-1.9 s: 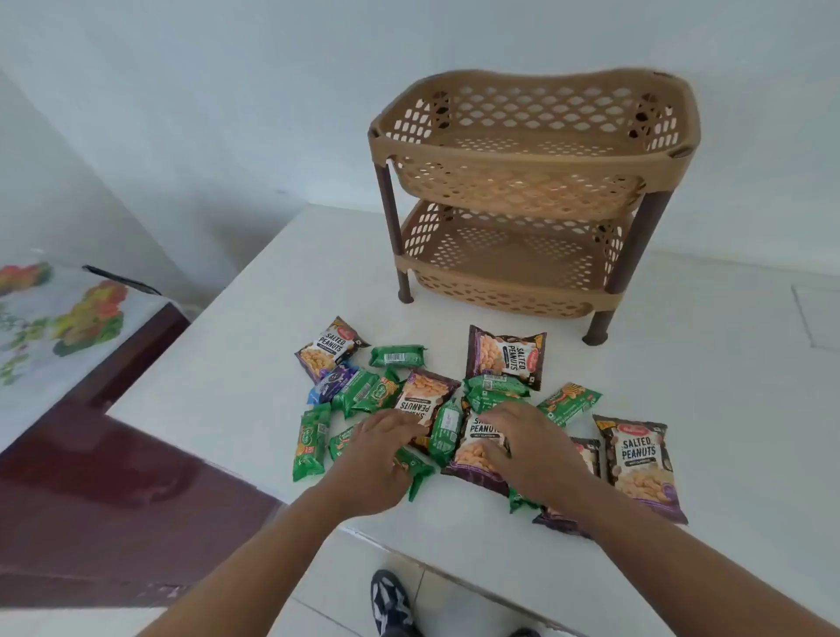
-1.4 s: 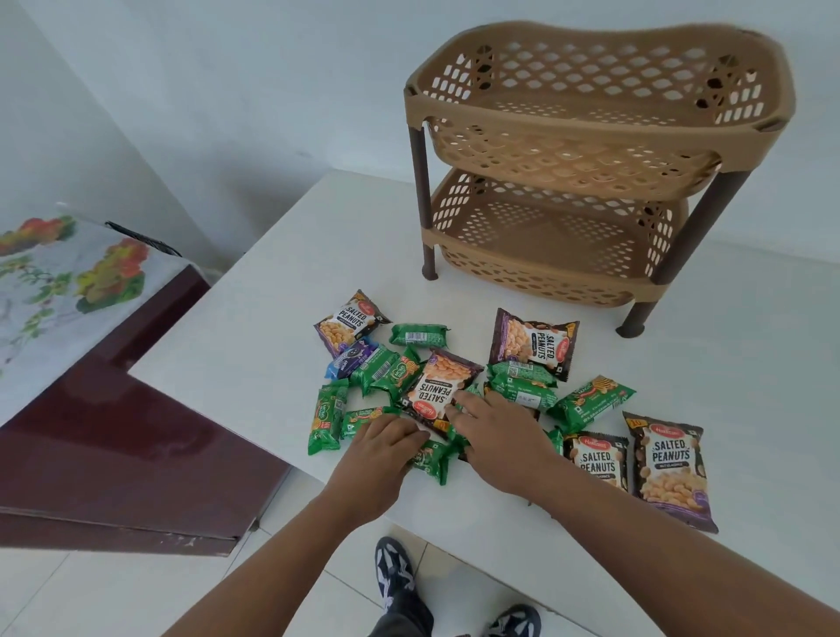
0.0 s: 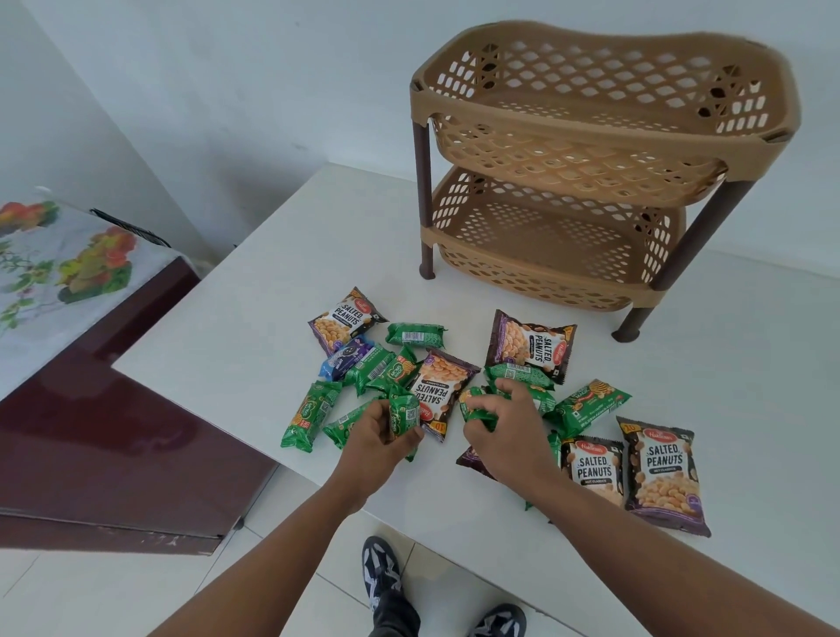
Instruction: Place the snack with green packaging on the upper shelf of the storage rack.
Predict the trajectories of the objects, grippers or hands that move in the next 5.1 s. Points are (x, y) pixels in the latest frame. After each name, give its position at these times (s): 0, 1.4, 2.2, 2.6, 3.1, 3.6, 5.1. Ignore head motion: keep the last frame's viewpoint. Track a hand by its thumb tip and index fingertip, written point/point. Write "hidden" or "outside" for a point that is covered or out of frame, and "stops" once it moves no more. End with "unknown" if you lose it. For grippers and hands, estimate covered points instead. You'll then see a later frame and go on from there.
green biscuit packet: (404, 415) (501, 66) (526, 103) (531, 99) (528, 95) (515, 91) (515, 91)
green biscuit packet: (478, 406) (596, 74) (579, 106) (582, 111) (578, 95) (589, 99) (589, 99)
green biscuit packet: (541, 401) (541, 401) (541, 401) (541, 401) (541, 401) (541, 401) (533, 279)
green biscuit packet: (588, 406) (588, 406) (588, 406) (588, 406) (588, 406) (588, 406) (604, 374)
left hand: (423, 428)/(408, 410) (481, 69)/(504, 42) (499, 97)/(512, 88) (503, 91)/(516, 83) (512, 87)/(525, 58) (477, 175)/(478, 174) (546, 313)/(552, 257)
right hand: (469, 423)/(467, 403) (574, 74)/(598, 37) (588, 100)/(582, 82) (593, 103)/(588, 83) (582, 77)/(586, 58) (538, 182)/(536, 182) (598, 395)/(606, 367)

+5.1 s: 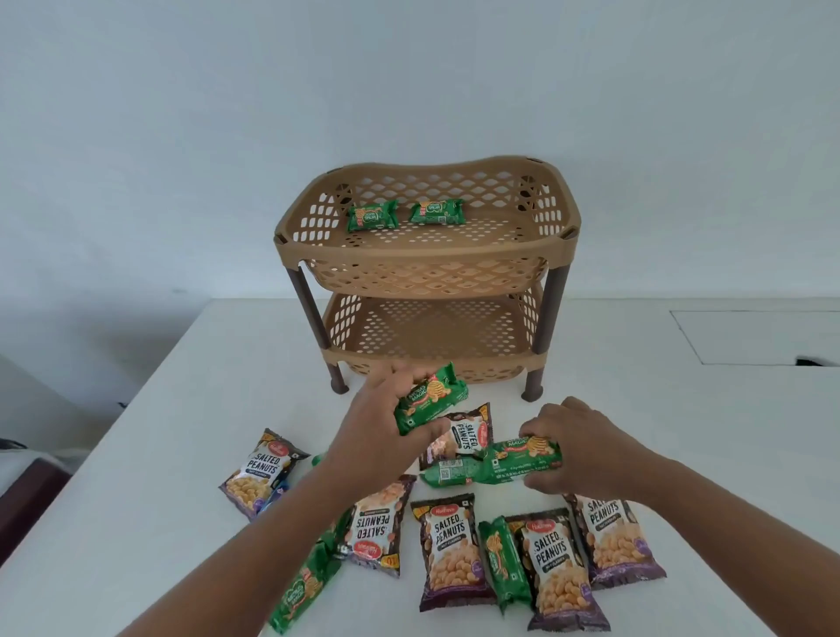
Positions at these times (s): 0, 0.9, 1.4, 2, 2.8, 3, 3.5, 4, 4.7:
green biscuit packet: (430, 398) (399, 227) (390, 233) (376, 244) (357, 237) stops
green biscuit packet: (522, 457) (471, 186) (475, 207) (475, 212) (491, 210) stops
green biscuit packet: (453, 472) (453, 472) (453, 472) (453, 472) (453, 472) (453, 472) (465, 473) (442, 463) (395, 298)
green biscuit packet: (504, 562) (504, 562) (504, 562) (504, 562) (504, 562) (504, 562) (490, 554) (502, 504) (508, 259)
left hand: (451, 426)/(440, 372) (388, 245)/(403, 223) (380, 244)/(392, 226) (352, 250)/(369, 234) (410, 360)/(410, 358) (444, 452)/(447, 434) (462, 487)/(452, 448) (451, 486)/(439, 447) (371, 293)/(404, 286)
right hand: (523, 482)/(522, 447) (487, 206)/(487, 188) (507, 203)/(497, 198) (496, 222)/(493, 200) (474, 339)/(475, 346) (505, 441)/(499, 437) (482, 577)/(495, 520) (499, 544)/(509, 489) (509, 242)/(535, 219)

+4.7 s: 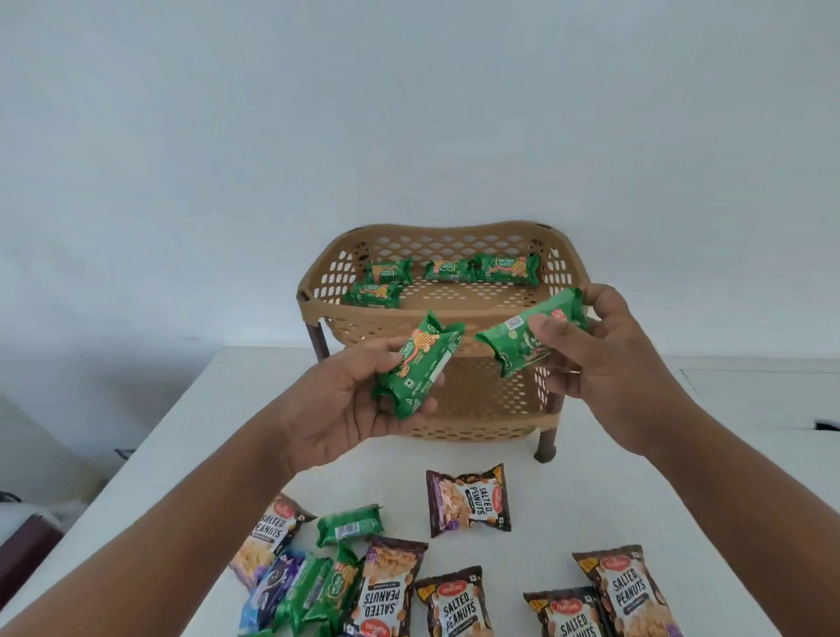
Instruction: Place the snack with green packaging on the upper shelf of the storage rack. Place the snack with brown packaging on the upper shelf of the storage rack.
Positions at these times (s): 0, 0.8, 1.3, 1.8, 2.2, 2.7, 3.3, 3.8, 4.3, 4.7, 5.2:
green biscuit packet: (419, 364) (445, 285) (448, 294) (447, 295) (447, 290) (437, 292) stops
green biscuit packet: (532, 331) (490, 277) (496, 291) (492, 295) (492, 287) (500, 290) stops
brown salted peanuts bag: (457, 609) (457, 609) (457, 609) (457, 609) (457, 609) (457, 609) outside outside outside (453, 532) (399, 257)
brown salted peanuts bag: (572, 617) (572, 617) (572, 617) (572, 617) (572, 617) (572, 617) outside outside outside (555, 557) (512, 235)
left hand: (396, 357)/(426, 350) (437, 294)/(443, 273) (438, 297)/(449, 275) (439, 303)/(449, 278) (444, 290)/(450, 256) (427, 439)/(426, 432) outside/(464, 598) outside/(442, 586) outside/(468, 599) (450, 545)/(445, 507) (381, 260)/(414, 228)
right hand: (533, 315)/(556, 292) (493, 287)/(504, 267) (519, 289)/(509, 285) (505, 305)/(499, 281) (490, 289)/(495, 263) (483, 408)/(482, 403) outside/(584, 626) outside/(559, 596) outside/(534, 560) (549, 572)/(546, 547) (521, 245)/(503, 208)

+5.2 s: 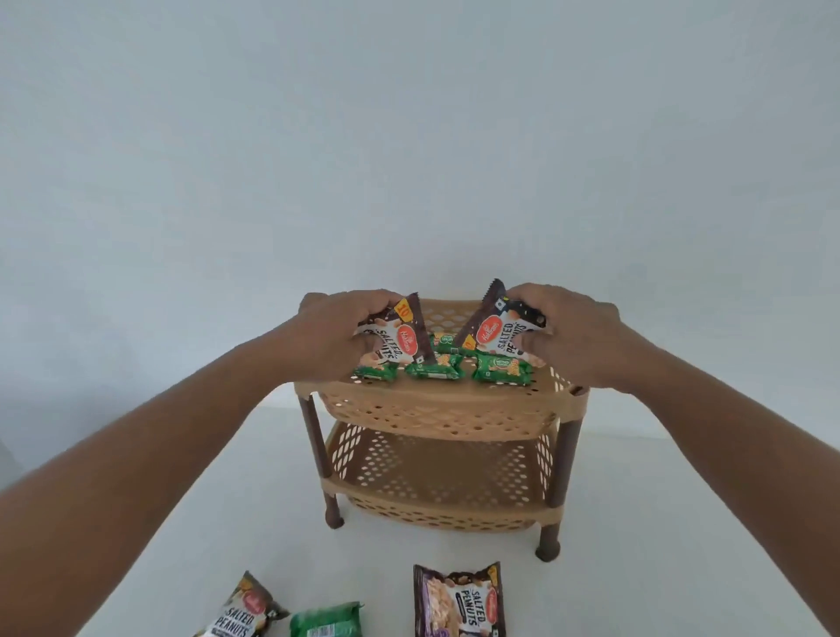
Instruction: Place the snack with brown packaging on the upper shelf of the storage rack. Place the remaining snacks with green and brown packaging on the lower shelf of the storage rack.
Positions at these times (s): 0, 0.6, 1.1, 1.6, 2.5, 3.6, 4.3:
brown salted peanuts bag: (394, 336) (401, 387) (408, 386) (406, 390) (387, 383) stops
brown salted peanuts bag: (503, 328) (484, 388) (479, 390) (473, 392) (483, 394) stops
left hand: (374, 339)/(409, 310) (389, 390)/(417, 368) (412, 388)/(425, 370) (400, 396)/(414, 386) outside outside outside
right hand: (516, 332)/(498, 294) (488, 394)/(472, 371) (485, 402)/(467, 377) (477, 404)/(461, 380) outside outside outside

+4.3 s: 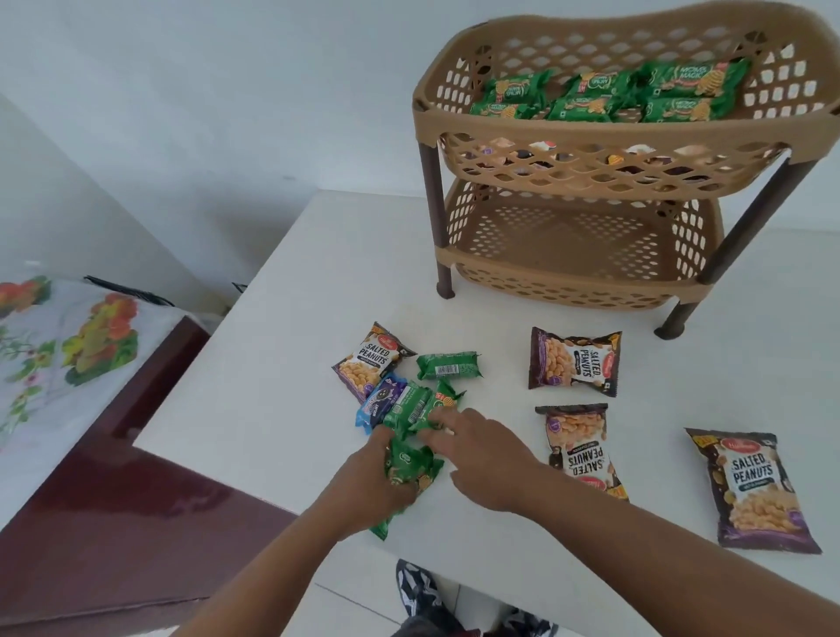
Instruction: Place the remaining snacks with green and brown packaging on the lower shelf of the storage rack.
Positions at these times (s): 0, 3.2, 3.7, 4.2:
green biscuit packet: (385, 520) hidden hidden (501, 203)
green biscuit packet: (411, 464) hidden hidden (554, 212)
green biscuit packet: (444, 403) (549, 220) hidden hidden
left hand: (414, 490)/(399, 450) (502, 253)/(506, 250) (501, 251)/(496, 252) (502, 250)/(496, 254)
right hand: (457, 461)/(424, 428) (545, 227)/(558, 226) unknown

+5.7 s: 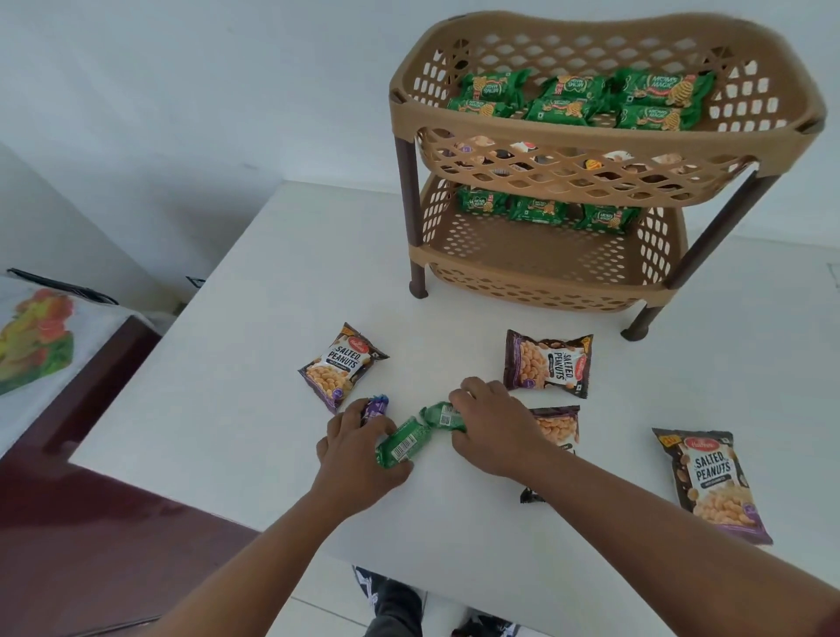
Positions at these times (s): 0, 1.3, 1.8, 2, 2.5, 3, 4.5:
brown salted peanuts bag: (549, 363) (549, 363) (549, 363) (549, 363) (549, 363) (549, 363) (538, 244)
green biscuit packet: (444, 416) (584, 236) (615, 234) (615, 234) (615, 234) (615, 234) hidden
green biscuit packet: (403, 443) (502, 251) (512, 249) (520, 246) (541, 236) (553, 234) hidden
blue and purple cookie packet: (375, 408) (496, 224) (495, 226) (495, 226) (493, 228) (479, 223) hidden
left hand: (409, 467)/(395, 434) (485, 257)/(494, 240) unknown
right hand: (459, 431)/(458, 406) (603, 258)/(599, 217) (543, 259)/(527, 236) unknown

